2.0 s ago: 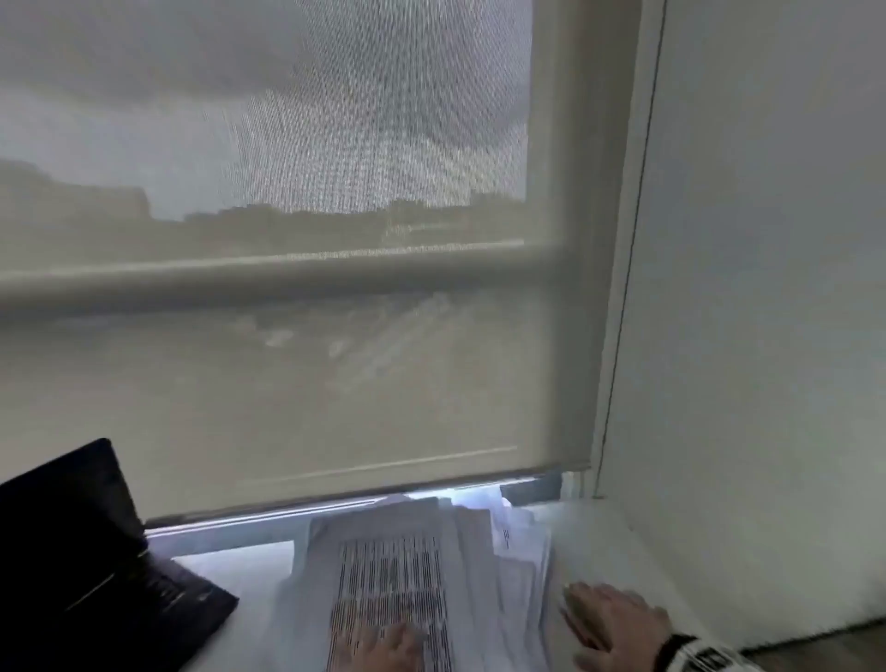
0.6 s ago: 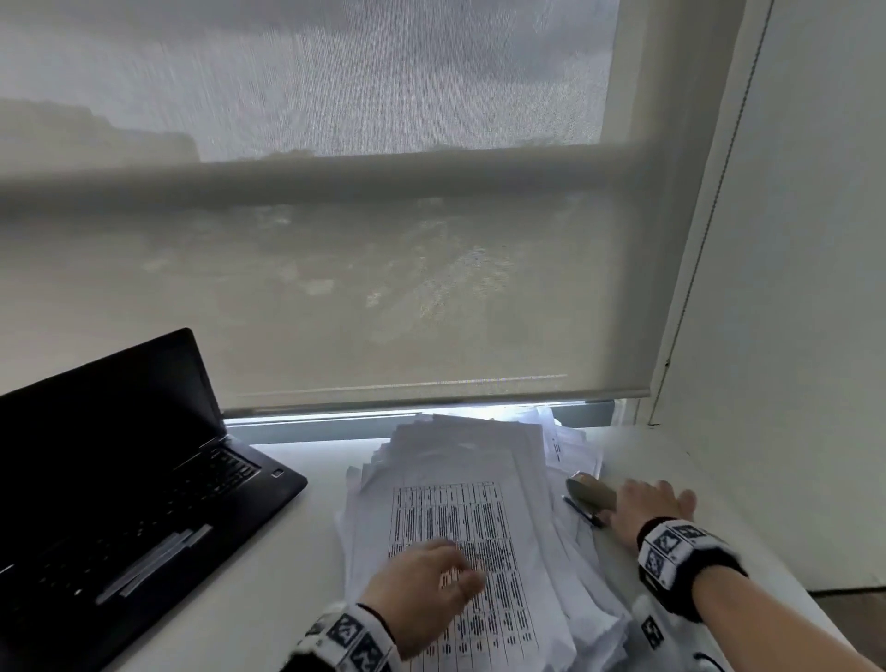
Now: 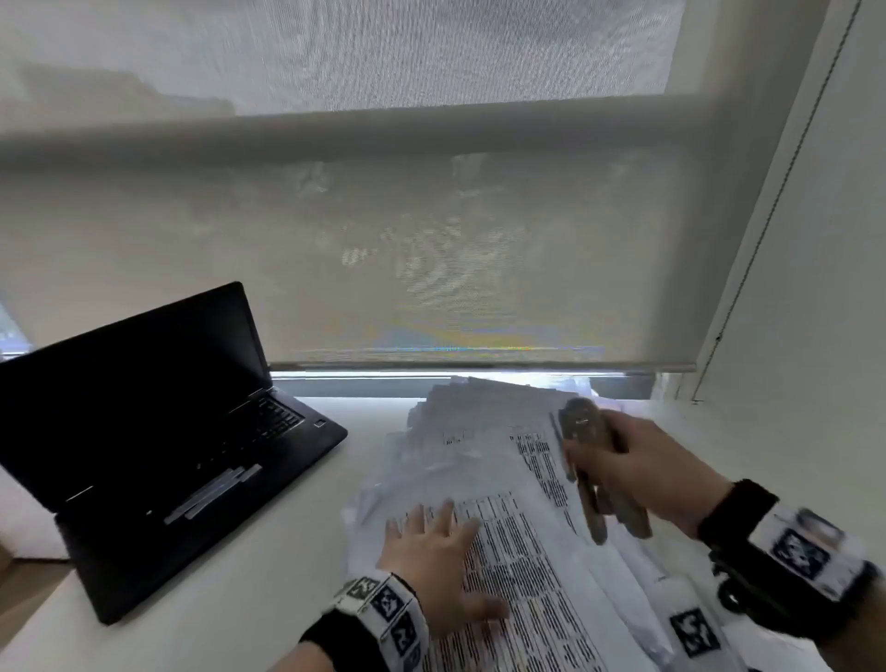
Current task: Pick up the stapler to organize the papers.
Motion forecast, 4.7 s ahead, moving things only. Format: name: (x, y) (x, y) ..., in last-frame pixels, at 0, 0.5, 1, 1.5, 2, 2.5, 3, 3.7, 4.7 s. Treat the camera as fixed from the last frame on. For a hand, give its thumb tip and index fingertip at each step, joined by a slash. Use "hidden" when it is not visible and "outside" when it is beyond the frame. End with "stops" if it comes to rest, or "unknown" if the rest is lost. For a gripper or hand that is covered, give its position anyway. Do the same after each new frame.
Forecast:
beige metal stapler: (598, 468) (494, 479) (486, 468) (506, 449) (460, 498) (442, 481) (454, 488) (404, 495) (414, 477)
set of printed sheets: (485, 568) (482, 569) (481, 575) (481, 575) (483, 582) (472, 588) (477, 580) (482, 584) (474, 577)
left hand: (510, 613)/(480, 513) (517, 637)/(479, 510) (516, 640)/(480, 512) (514, 642)/(480, 512) (460, 623)/(409, 503) (457, 623)/(410, 508) (437, 636)/(380, 509) (416, 616)/(378, 515) (389, 540)/(362, 522)
right hand: (552, 456)/(568, 455) (489, 490)/(500, 473) (472, 468)/(501, 460) (483, 448)/(502, 458) (442, 505)/(461, 494) (425, 486)/(447, 488) (426, 494)/(451, 499) (393, 505)/(416, 503) (388, 475)/(410, 488)

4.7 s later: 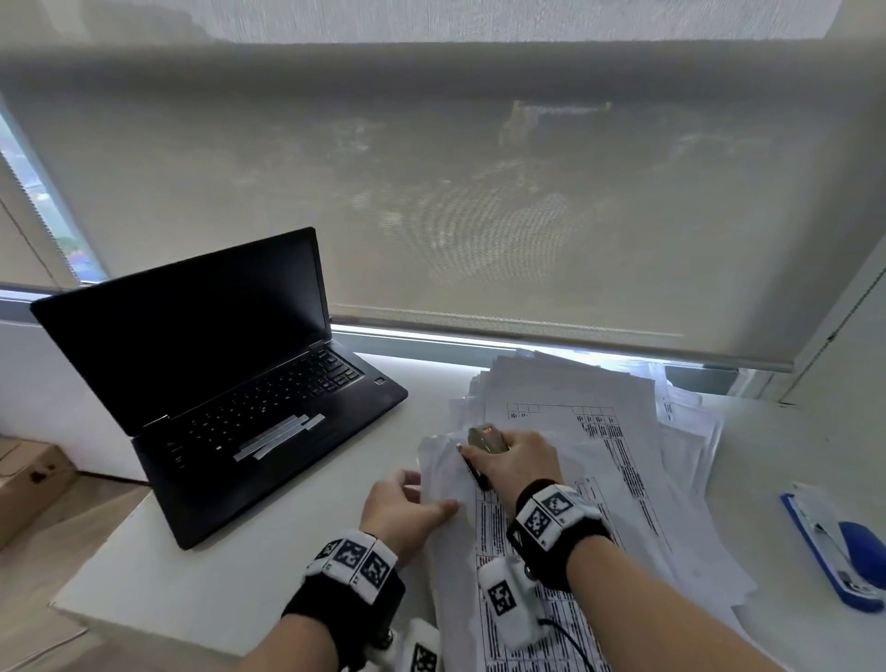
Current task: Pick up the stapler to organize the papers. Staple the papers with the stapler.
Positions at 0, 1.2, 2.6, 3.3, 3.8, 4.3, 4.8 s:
beige metal stapler: (486, 448) (560, 481) hidden hidden outside outside outside
blue and white stapler: (836, 549) (836, 549) (836, 549) (836, 549) (836, 549) (836, 549) (818, 532)
set of printed sheets: (533, 554) (545, 554) (628, 659) (629, 656) (638, 664) (631, 655) (610, 634)
left hand: (458, 507)/(427, 485) (489, 513)/(476, 511) (565, 598)/(582, 598) (566, 595)/(582, 594) (563, 590)/(583, 604) (545, 531)/(541, 535) (521, 535)/(513, 519)
right hand: (460, 442)/(479, 458) (535, 445)/(541, 459) outside unknown

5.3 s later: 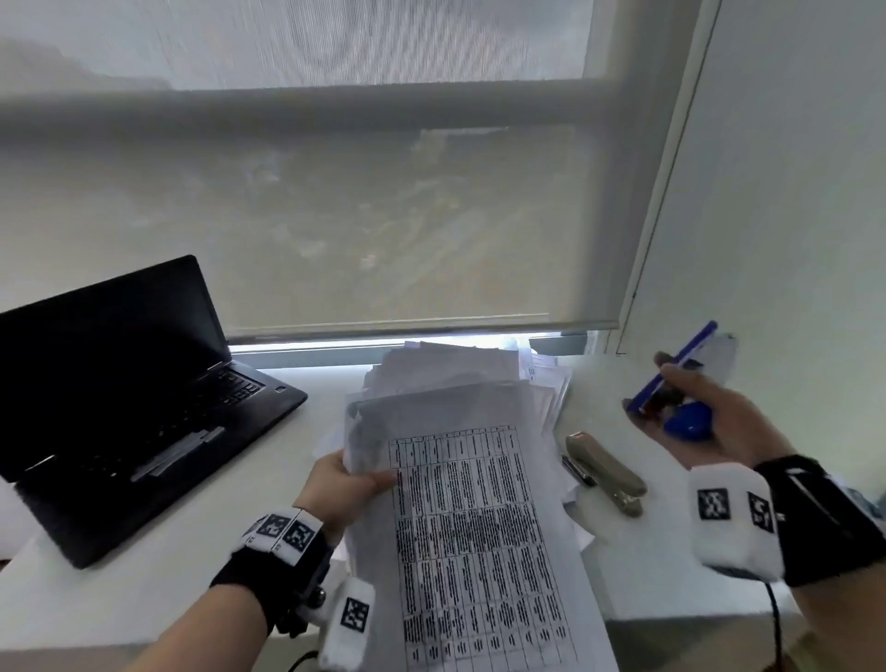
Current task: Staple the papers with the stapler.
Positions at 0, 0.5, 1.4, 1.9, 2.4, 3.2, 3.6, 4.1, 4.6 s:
blue and white stapler: (684, 388) (560, 243) (547, 328) (552, 315) (526, 319) (523, 406) (608, 380) (624, 378) (658, 377)
set of printed sheets: (471, 538) (423, 297) (440, 376) (442, 378) (426, 380) (408, 416) (512, 342) (527, 327) (547, 318)
second set of printed sheets: (450, 537) (450, 537) (450, 537) (450, 537) (450, 537) (428, 511) (420, 500) (420, 475) (409, 456)
large messy pile of papers: (464, 377) hidden hidden hidden hidden hidden (407, 426) (440, 494) (443, 485)
left hand: (396, 481)/(388, 467) (331, 218)/(326, 215) (370, 293)/(355, 286) (377, 307)/(371, 298) (360, 302)/(355, 300) (327, 358)/(328, 357) (485, 667)/(500, 509) (446, 566)/(456, 521) (459, 596)/(471, 492)
right hand: (656, 373)/(653, 365) (529, 283)/(517, 252) (527, 357)/(498, 313) (534, 347)/(500, 299) (507, 347)/(482, 310) (507, 431)/(503, 408) (586, 394)/(592, 393) (598, 400)/(590, 381) (629, 403)/(612, 358)

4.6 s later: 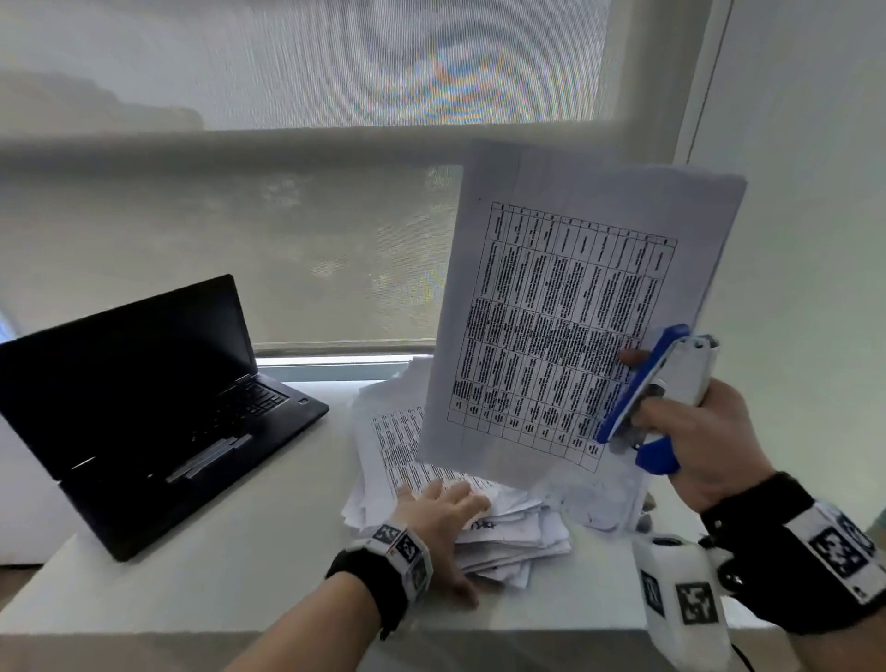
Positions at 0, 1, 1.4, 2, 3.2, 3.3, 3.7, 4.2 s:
blue and white stapler: (662, 392) (641, 469) (650, 481) (698, 448) (698, 433) stops
set of printed sheets: (561, 337) (556, 420) (579, 433) (595, 456) (586, 463) stops
second set of printed sheets: (429, 464) (375, 419) stops
left hand: (474, 601)/(486, 503) (506, 448)/(487, 432) (509, 422)/(485, 412) (501, 381)/(500, 363) (474, 338)/(441, 318) (476, 340)/(471, 333) (493, 362)/(496, 336) (510, 362)/(503, 355)
right hand: (636, 416)/(620, 374) (628, 501)/(611, 453) (627, 506)/(614, 462) (670, 473)/(649, 424) (670, 456)/(654, 419) (671, 456)/(653, 416) stops

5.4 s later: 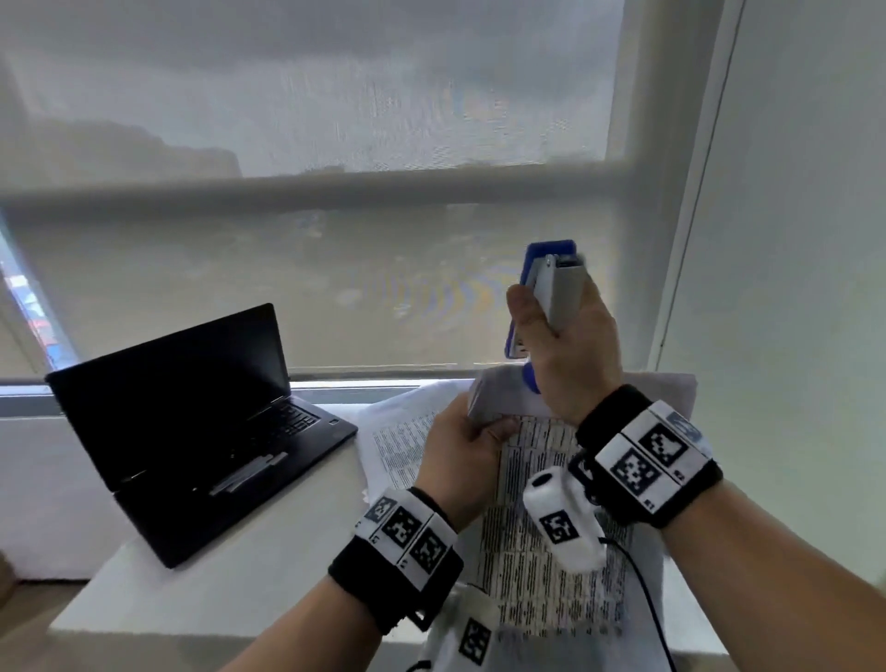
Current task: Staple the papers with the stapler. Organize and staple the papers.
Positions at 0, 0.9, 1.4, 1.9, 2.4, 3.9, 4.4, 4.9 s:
blue and white stapler: (550, 298) (527, 450) (553, 458) (597, 471) (605, 457) stops
set of printed sheets: (561, 520) (271, 506) (262, 502) stops
second set of printed sheets: (401, 443) (401, 443) (421, 435) (473, 496) (501, 492) (467, 516) (486, 513) (484, 516)
left hand: (505, 422)/(511, 403) (326, 459)/(324, 427) (410, 505)/(429, 512) (477, 548)/(478, 492) (501, 568)/(518, 502) (458, 548)/(450, 486) (498, 556)/(484, 482) (496, 558)/(483, 481)
right hand: (512, 282)/(528, 288) (525, 462)/(525, 453) (541, 465)/(544, 460) (581, 461)/(594, 469) (605, 417)/(619, 415) (453, 454)/(461, 450) (490, 475)/(496, 463) (488, 468)/(499, 446)

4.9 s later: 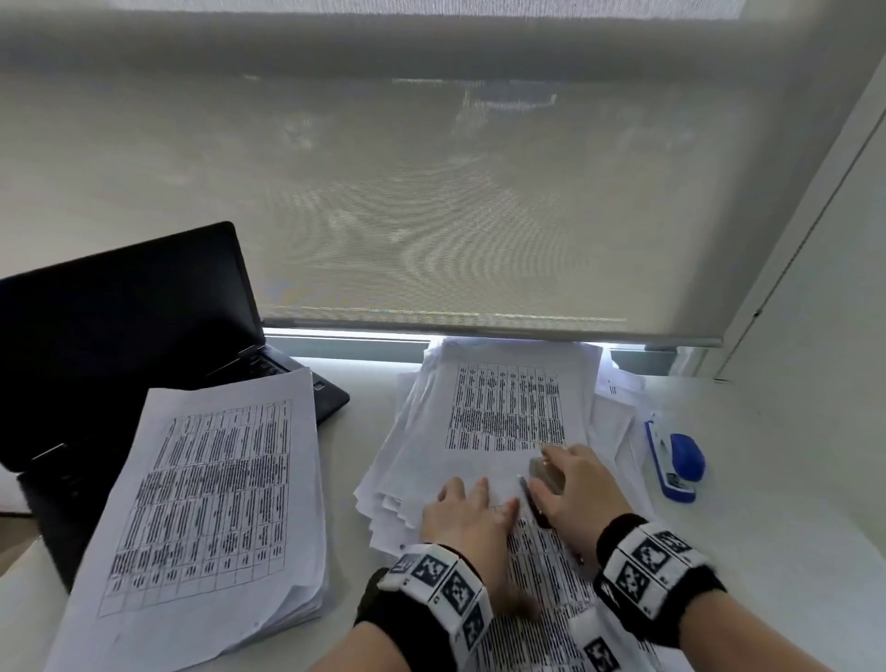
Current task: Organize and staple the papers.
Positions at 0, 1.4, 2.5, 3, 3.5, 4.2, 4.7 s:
beige metal stapler: (543, 485) (592, 493) outside hidden hidden (850, 646) hidden
blue and white stapler: (676, 460) (676, 460) (676, 460) (676, 460) (676, 460) (676, 460) (664, 439)
second set of printed sheets: (540, 582) (563, 601) (555, 633) (544, 614) (544, 619) (550, 633) (563, 645)
left hand: (538, 606)/(517, 488) (575, 612)/(556, 493) (610, 624)/(585, 526) outside/(685, 627) outside/(684, 628) outside/(643, 626) (542, 532)/(523, 491)
right hand: (526, 475)/(539, 441) (579, 484)/(591, 481) outside/(850, 634) outside outside (845, 644)/(849, 605) (665, 455)/(662, 435)

